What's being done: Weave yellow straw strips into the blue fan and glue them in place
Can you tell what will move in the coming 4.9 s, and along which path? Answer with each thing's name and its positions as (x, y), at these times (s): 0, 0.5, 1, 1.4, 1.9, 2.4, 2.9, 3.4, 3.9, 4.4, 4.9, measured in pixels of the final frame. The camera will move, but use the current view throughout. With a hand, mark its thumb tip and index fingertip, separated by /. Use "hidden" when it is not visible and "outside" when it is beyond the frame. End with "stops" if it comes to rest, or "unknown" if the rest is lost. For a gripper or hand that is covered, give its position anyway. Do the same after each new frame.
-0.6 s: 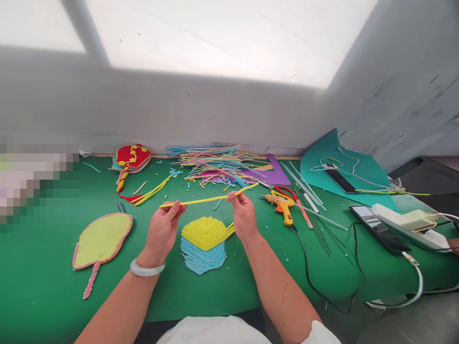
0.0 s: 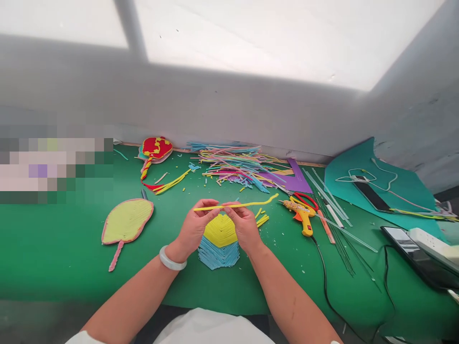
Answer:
long yellow pipe cleaner strip: (237, 205) (240, 207) (240, 207) (241, 208) (243, 205) (241, 208) (239, 203) (240, 207) (245, 198) (246, 207) (238, 200)
left hand: (220, 209)/(217, 205) (219, 209)/(216, 208) (216, 207)/(212, 209) (211, 202)/(208, 204) (213, 204)/(214, 200) (219, 209)/(217, 210) (214, 205)/(212, 207) (218, 208)/(215, 210) (210, 202)/(208, 204) (216, 205)/(213, 208) (206, 199)/(203, 202)
right hand: (224, 207)/(222, 206) (223, 209)/(222, 207) (222, 210)/(222, 208) (223, 209)/(223, 207) (227, 206)/(227, 204) (222, 210)/(224, 210) (232, 204)/(233, 203) (227, 207)/(228, 208) (251, 195)/(251, 196) (227, 207)/(226, 205) (242, 198)/(242, 199)

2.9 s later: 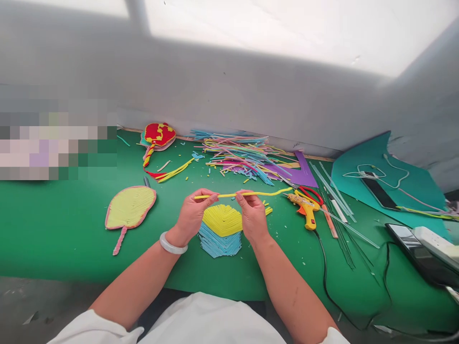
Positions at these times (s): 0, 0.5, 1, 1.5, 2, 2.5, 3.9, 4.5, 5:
long yellow pipe cleaner strip: (244, 194) (245, 198) (250, 189) (251, 198) (243, 191) (242, 189) (244, 190) (244, 192) (228, 186)
left hand: (219, 195)/(216, 197) (222, 199)/(219, 200) (215, 192)/(212, 194) (220, 195)/(217, 198) (210, 188)/(207, 191) stops
right hand: (237, 195)/(237, 194) (232, 198)/(232, 198) (257, 187)/(256, 187) (232, 197)/(230, 196) (248, 189)/(247, 190) (253, 188)/(251, 189) (248, 190)/(248, 191) (242, 190)/(239, 187) (248, 187)/(246, 187)

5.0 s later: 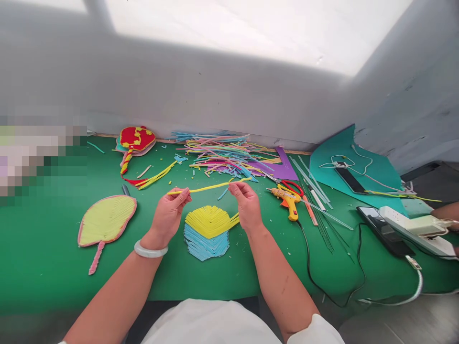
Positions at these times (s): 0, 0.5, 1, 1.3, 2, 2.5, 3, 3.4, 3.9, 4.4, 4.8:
long yellow pipe cleaner strip: (210, 187) (222, 189) (239, 186) (246, 190) (236, 218) (240, 217) (233, 228) (239, 217) (238, 210) (244, 212) (242, 209)
left hand: (191, 190)/(189, 194) (201, 196)/(197, 199) (193, 191)/(194, 194) (192, 190)/(191, 201) (207, 203)/(207, 209) (210, 202)/(210, 208) (210, 201)/(206, 205) (207, 202)/(206, 202) (209, 202)/(207, 206) (207, 203)/(203, 202) (201, 198)/(198, 192)
right hand: (229, 187)/(228, 187) (218, 194)/(217, 193) (235, 184)/(234, 185) (227, 188)/(225, 188) (207, 207)/(207, 202) (208, 202)/(207, 205) (209, 202)/(209, 206) (211, 198)/(209, 200) (208, 201)/(206, 203) (209, 200)/(213, 202) (212, 198)/(211, 197)

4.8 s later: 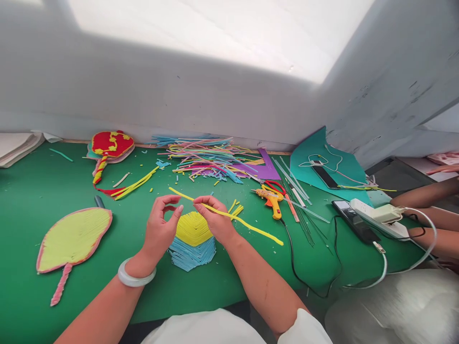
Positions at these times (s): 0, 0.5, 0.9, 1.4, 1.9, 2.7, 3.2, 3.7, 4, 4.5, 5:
long yellow pipe cleaner strip: (226, 214) (226, 192) (202, 176) (219, 189) (227, 201) (216, 201) (218, 204) (217, 203) (213, 203) (211, 225) (213, 258)
left hand: (183, 206)/(181, 199) (182, 205)/(183, 205) (177, 201)/(178, 201) (186, 206)/(187, 206) (189, 209)/(190, 208) (182, 205)/(182, 208) (186, 208)/(188, 207) (182, 206)/(184, 206) (181, 206)/(182, 207) (178, 225)/(180, 228) (174, 261)/(184, 252)
right hand: (195, 205)/(194, 203) (204, 196)/(203, 194) (196, 206)/(191, 205) (205, 211)/(194, 206) (192, 208)/(187, 205) (199, 202)/(196, 206) (195, 206)/(195, 208) (200, 201)/(199, 203) (199, 203)/(198, 204) (211, 224)/(209, 227) (200, 246)/(199, 250)

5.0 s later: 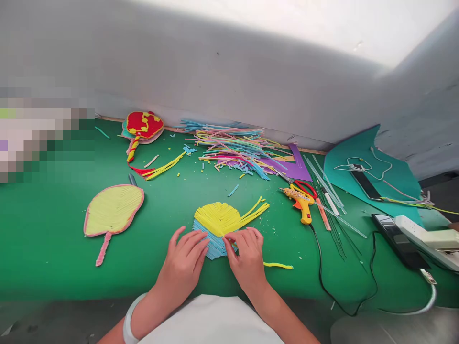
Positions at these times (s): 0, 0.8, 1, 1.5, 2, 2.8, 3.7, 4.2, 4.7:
long yellow pipe cleaner strip: (240, 252) (236, 253) (236, 252) (236, 246) (235, 245) (232, 240) (227, 233) stops
right hand: (228, 238)/(225, 241) (218, 240)/(216, 244) (218, 240)/(216, 244) (226, 239)/(225, 240) (225, 238)/(222, 241) (222, 234)/(223, 239) (221, 236)/(222, 240) (240, 227)/(237, 229) (248, 224)/(244, 226)

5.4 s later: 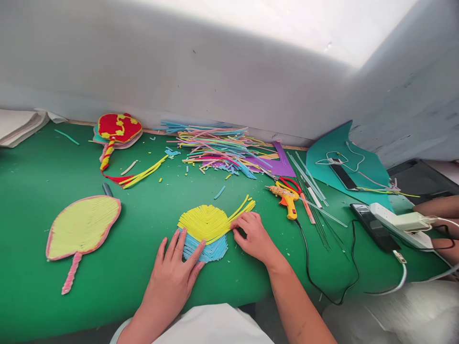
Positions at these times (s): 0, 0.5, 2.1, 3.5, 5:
long yellow pipe cleaner strip: (217, 237) (216, 236) (240, 198) stops
yellow hot glue gun: (288, 197) (288, 197) hidden (201, 234) (210, 241)
left hand: (198, 259)/(205, 242) (196, 257)/(192, 233) (199, 273)/(202, 253) (197, 274)/(198, 258) (198, 273)/(198, 257)

